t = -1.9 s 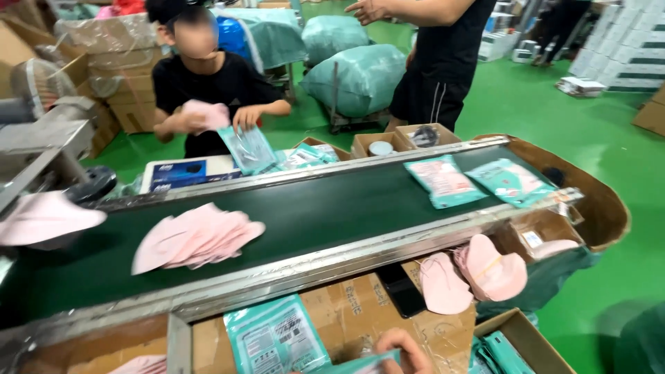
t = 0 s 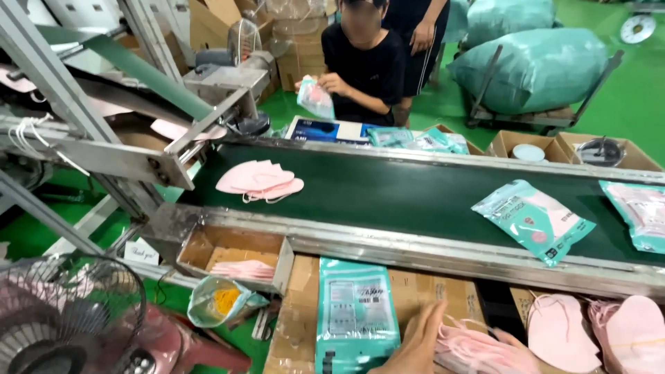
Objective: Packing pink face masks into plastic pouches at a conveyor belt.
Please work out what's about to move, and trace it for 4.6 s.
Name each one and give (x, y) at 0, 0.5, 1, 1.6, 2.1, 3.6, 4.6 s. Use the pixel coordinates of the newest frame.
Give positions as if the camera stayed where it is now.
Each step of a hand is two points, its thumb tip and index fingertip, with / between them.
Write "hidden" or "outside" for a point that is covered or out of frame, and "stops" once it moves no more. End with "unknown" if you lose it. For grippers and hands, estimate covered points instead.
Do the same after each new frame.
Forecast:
stack of pink face masks: (480, 350) (481, 372) outside (484, 359) (421, 360) (403, 371) hidden
teal plastic mask pouch: (355, 314) (355, 314) (355, 314) (355, 314) (356, 302) (388, 313) (380, 373)
left hand: (444, 365)/(444, 308) outside/(453, 335) outside/(449, 332) outside/(425, 329) (349, 353)/(360, 339) (373, 344)/(359, 314) outside/(389, 347)

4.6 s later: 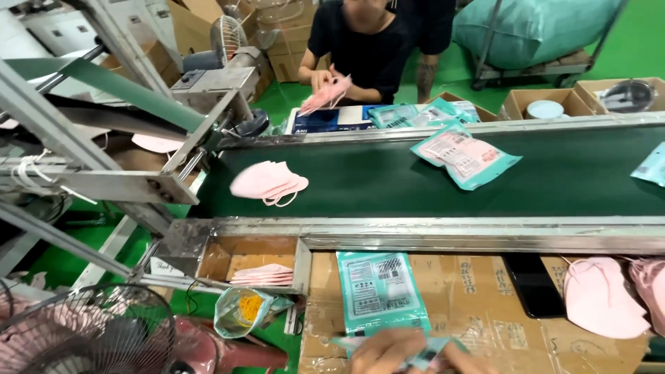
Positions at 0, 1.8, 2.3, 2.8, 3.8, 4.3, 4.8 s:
teal plastic mask pouch: (405, 353) (423, 348) (420, 261) (605, 153) stops
stack of pink face masks: (268, 182) (268, 182) (268, 182) (268, 182) (268, 182) (268, 182) (349, 165)
right hand: (436, 359)/(444, 336) (414, 355)/(421, 352) (443, 271)/(460, 263) (459, 295)/(464, 278) (475, 305)/(451, 288) (468, 300)/(445, 283) (481, 309)/(479, 286)

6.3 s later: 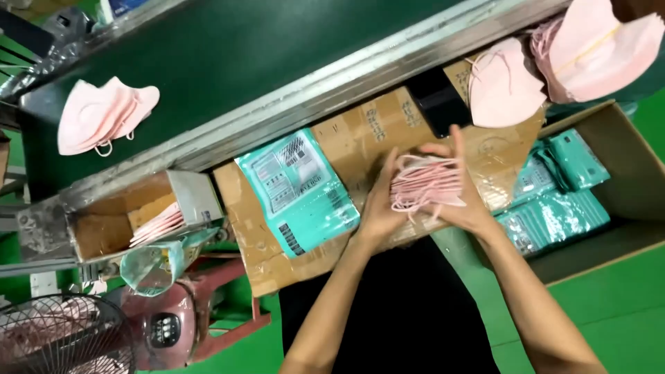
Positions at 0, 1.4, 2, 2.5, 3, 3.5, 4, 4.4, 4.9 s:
stack of pink face masks: (427, 184) (335, 190) (355, 206) (333, 171) hidden hidden hidden hidden hidden
teal plastic mask pouch: (297, 190) hidden (299, 178) (312, 184) (344, 214) (317, 271) (321, 247) (312, 256) (283, 263)
right hand: (412, 206)/(454, 127) (333, 195)/(336, 188) (345, 195)/(353, 175) (361, 214)/(352, 200) (394, 224)/(399, 201) (354, 241)/(354, 214) (332, 219)/(336, 221) (300, 261)/(307, 254) (321, 251)/(331, 253)

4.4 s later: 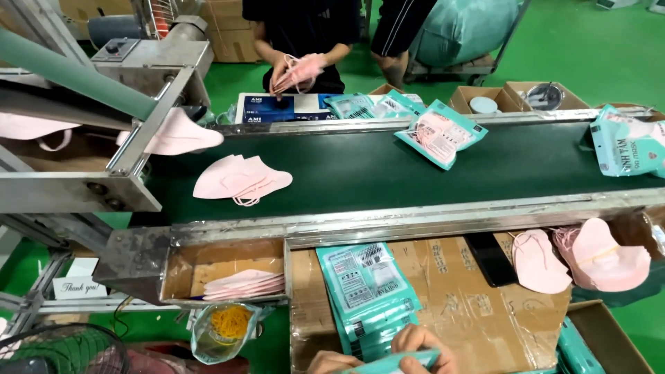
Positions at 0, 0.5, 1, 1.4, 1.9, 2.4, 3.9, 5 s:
teal plastic mask pouch: (390, 365) (367, 361) (342, 358) (321, 355) (491, 177) (561, 133) stops
stack of pink face masks: (241, 179) (241, 179) (241, 179) (241, 179) (241, 179) (241, 179) (333, 166) (474, 306)
teal plastic mask pouch: (366, 285) (366, 285) (366, 285) (366, 285) (366, 285) (375, 301) (385, 292) (385, 292)
pile of empty teal pouches: (368, 296) (368, 296) (368, 296) (368, 296) (368, 296) (388, 297) (405, 291) (405, 291)
right hand: (407, 357)/(412, 353) (417, 356)/(423, 363) (421, 373)/outside (468, 334)/(467, 321) (498, 223)/(484, 219) (403, 307)/(413, 275) (428, 278)/(419, 267) (470, 323)/(495, 275)

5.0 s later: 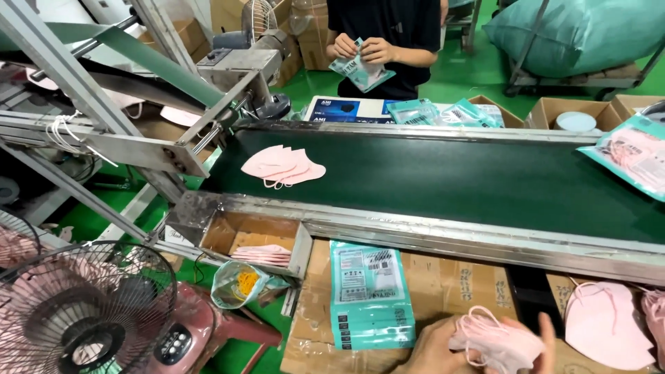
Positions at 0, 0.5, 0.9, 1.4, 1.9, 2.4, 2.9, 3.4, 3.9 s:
stack of pink face masks: (497, 341) (503, 353) (507, 355) (499, 346) (471, 329) (418, 338) (426, 338) (440, 278) hidden
teal plastic mask pouch: (370, 295) (370, 295) (370, 295) (370, 295) (376, 288) (394, 274) (405, 276) (430, 282) (429, 325)
left hand: (482, 368)/(473, 319) outside/(475, 311) (486, 372)/(477, 324) (493, 365)/(470, 309) (379, 314)/(383, 304) (389, 293)/(392, 285) (404, 320)/(398, 303) (439, 355)/(432, 328) (400, 329)/(402, 319)
right hand: (484, 357)/(534, 313) (479, 367)/(489, 324) outside/(534, 318) (494, 361)/(493, 337) (488, 328)/(490, 309) (423, 316)/(426, 311) (436, 316)/(451, 300) (451, 325)/(445, 311) (460, 344)/(471, 321)

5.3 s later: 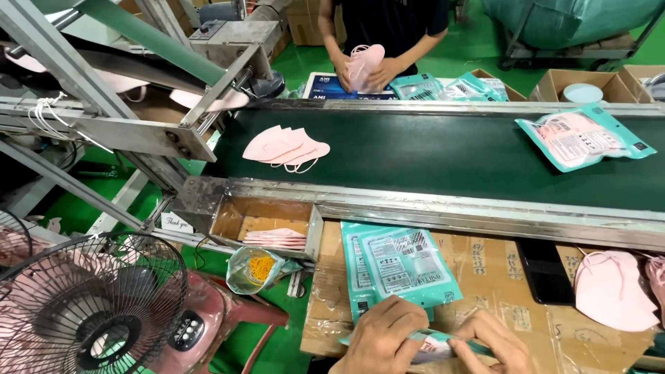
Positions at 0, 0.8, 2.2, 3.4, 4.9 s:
teal plastic mask pouch: (426, 345) (369, 311) (507, 165) stops
stack of pink face masks: (285, 148) (285, 148) (285, 148) (285, 148) (514, 304)
left hand: (418, 336)/(417, 325) (347, 284)/(346, 275) (373, 263)/(363, 238) (415, 241)/(424, 226) (509, 335)/(488, 266)
right hand: (453, 341)/(460, 336) (481, 332)/(484, 313) (451, 269)/(444, 257) (470, 294)/(479, 277) (515, 326)/(559, 279)

